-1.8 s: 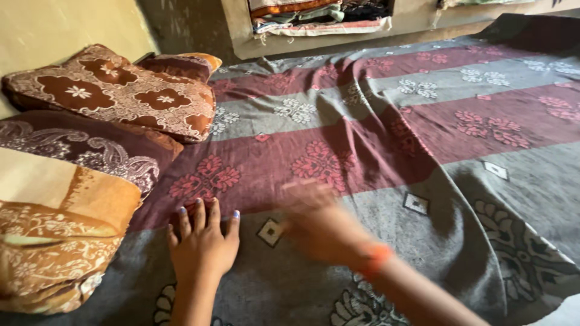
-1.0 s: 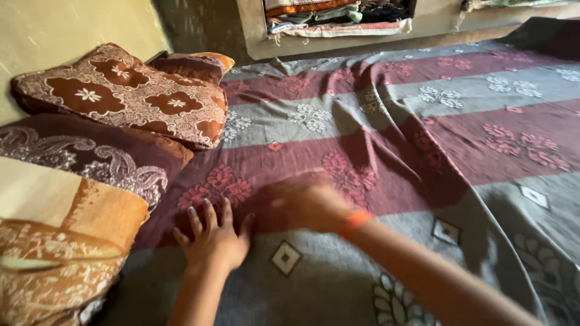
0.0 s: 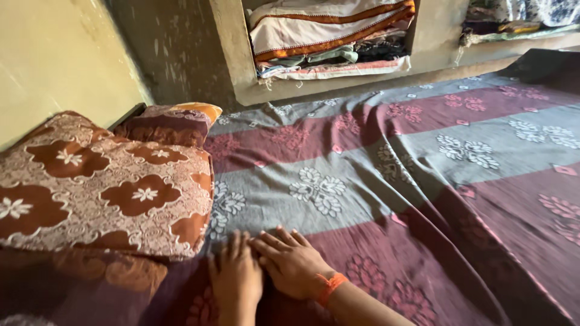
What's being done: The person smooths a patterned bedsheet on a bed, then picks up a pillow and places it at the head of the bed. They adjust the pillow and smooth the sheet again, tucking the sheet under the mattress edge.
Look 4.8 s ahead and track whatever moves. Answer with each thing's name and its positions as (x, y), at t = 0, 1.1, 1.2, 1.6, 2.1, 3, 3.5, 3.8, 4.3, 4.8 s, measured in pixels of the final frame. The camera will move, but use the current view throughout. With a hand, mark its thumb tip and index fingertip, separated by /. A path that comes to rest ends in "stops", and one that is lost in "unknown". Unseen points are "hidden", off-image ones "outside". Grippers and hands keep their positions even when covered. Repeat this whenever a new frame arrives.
grey and maroon striped floral bedsheet: (381, 195) (373, 178) (374, 176) (374, 175) (366, 179) (385, 190) (405, 231) (399, 246) (390, 256) (353, 207)
left hand: (256, 256)/(245, 233) (278, 204)/(247, 196) (282, 199)/(247, 191) (346, 195)/(341, 187) (254, 225)/(240, 209) (265, 240)/(250, 224) (276, 311)/(261, 286) outside/(257, 315) outside/(250, 300) (297, 286)/(248, 258)
right hand: (270, 262)/(257, 237) (373, 210)/(370, 192) (373, 209)/(370, 190) (367, 211)/(364, 194) (287, 214)/(277, 205) (389, 227)/(375, 209) (322, 307)/(308, 287) (410, 283)/(393, 258) (399, 262)/(380, 245) (304, 280)/(288, 256)

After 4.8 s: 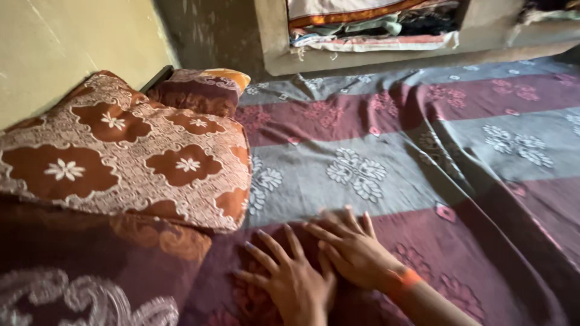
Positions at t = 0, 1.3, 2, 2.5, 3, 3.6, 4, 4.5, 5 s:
grey and maroon striped floral bedsheet: (385, 186) (394, 126) (392, 137) (381, 141) (382, 141) (366, 134) (355, 133) (342, 138) (335, 136)
left hand: (327, 251)/(283, 223) (312, 171)/(287, 152) (303, 166)/(271, 154) (402, 168)/(389, 148) (313, 168)/(282, 157) (306, 169)/(281, 160) (316, 164)/(294, 153) (309, 166)/(284, 155) (302, 148)/(274, 140)
right hand: (331, 247)/(317, 225) (397, 180)/(400, 158) (400, 188)/(403, 164) (401, 206)/(405, 181) (410, 202)/(412, 178) (363, 159)/(359, 156) (320, 162)/(311, 159) (348, 149)/(348, 138) (353, 152)/(350, 138)

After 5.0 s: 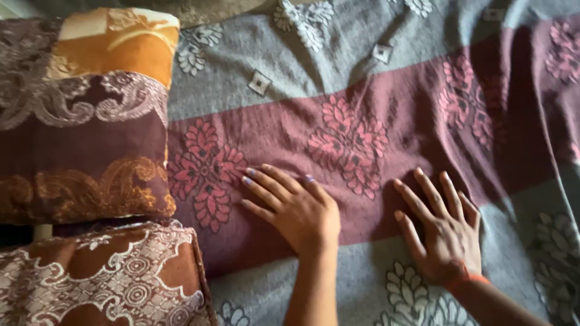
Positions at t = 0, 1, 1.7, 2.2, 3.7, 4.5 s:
grey and maroon striped floral bedsheet: (372, 168) (381, 131) (370, 134) (386, 129) (358, 101) (362, 104)
left hand: (313, 178)/(265, 164) (382, 117)/(354, 91) (382, 123)/(348, 101) (306, 160)/(276, 133) (303, 160)/(271, 134) (299, 164)/(268, 134)
right hand: (400, 219)/(400, 181) (379, 223)/(387, 183) (385, 228)/(389, 192) (399, 220)/(404, 182) (270, 133)/(254, 116) (354, 117)/(355, 91)

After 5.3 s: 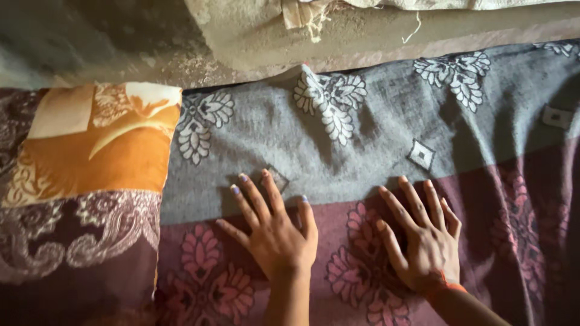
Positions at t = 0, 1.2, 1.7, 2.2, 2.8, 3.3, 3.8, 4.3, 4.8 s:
grey and maroon striped floral bedsheet: (372, 195) (360, 179) (362, 170) (357, 177) (345, 187) (361, 181) (356, 177) (356, 176) (360, 172)
left hand: (302, 199)/(260, 170) (310, 214)/(264, 185) (310, 210)/(264, 183) (311, 233)/(269, 206) (317, 230)/(270, 205) (322, 220)/(278, 194) (327, 213)/(282, 188) (326, 221)/(285, 196) (321, 232)/(290, 202)
right hand: (380, 224)/(384, 185) (363, 166)/(355, 125) (361, 116)/(359, 88) (222, 174)/(206, 142) (332, 117)/(337, 102) (285, 117)/(295, 109) (349, 89)/(348, 87) (200, 153)/(198, 123) (317, 118)/(318, 92)

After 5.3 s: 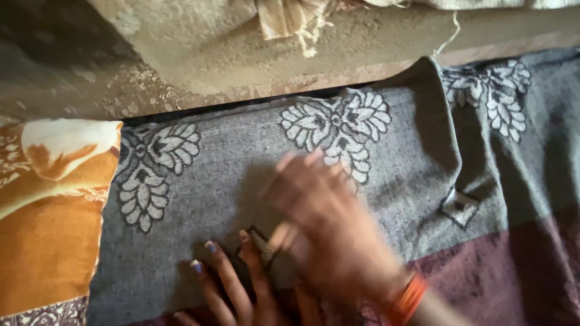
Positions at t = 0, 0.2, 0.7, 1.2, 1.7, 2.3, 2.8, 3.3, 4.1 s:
grey and maroon striped floral bedsheet: (349, 208) (339, 207) (383, 228) (429, 290) (483, 309) (481, 254) (542, 263) (534, 260) (545, 261)
left hand: (298, 273)/(246, 237) (296, 271)/(237, 233) (281, 270)/(227, 229) (377, 274)/(322, 225) (398, 256)/(379, 204) (417, 261)/(387, 199) (413, 252)/(387, 191) (412, 249)/(385, 188) (409, 246)/(380, 186)
right hand: (302, 246)/(274, 186) (326, 215)/(312, 174) (428, 190)/(429, 141) (417, 277)/(421, 214) (421, 313)/(421, 248) (531, 154)/outside outside outside (563, 183)/(575, 130)

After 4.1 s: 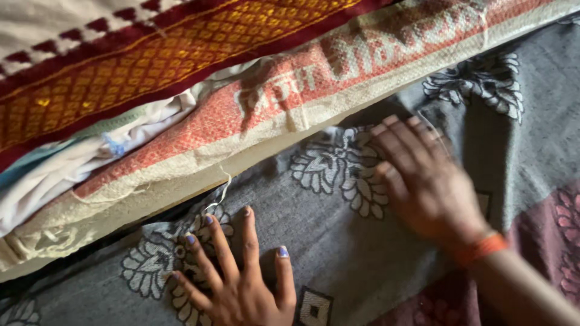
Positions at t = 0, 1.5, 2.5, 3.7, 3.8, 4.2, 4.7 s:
grey and maroon striped floral bedsheet: (372, 231) (340, 221) (320, 216) (316, 232) (313, 235) (303, 253) (306, 233)
left hand: (281, 250)/(246, 211) (276, 237)/(238, 197) (271, 217)/(232, 179) (262, 219)/(223, 184) (262, 220)/(224, 184) (242, 257)/(176, 253) (328, 145)/(280, 130)
right hand: (379, 167)/(378, 126) (394, 167)/(396, 122) (361, 229)/(353, 201) (383, 206)/(376, 156) (380, 204)/(374, 158) (383, 207)/(378, 161) (372, 210)/(369, 165)

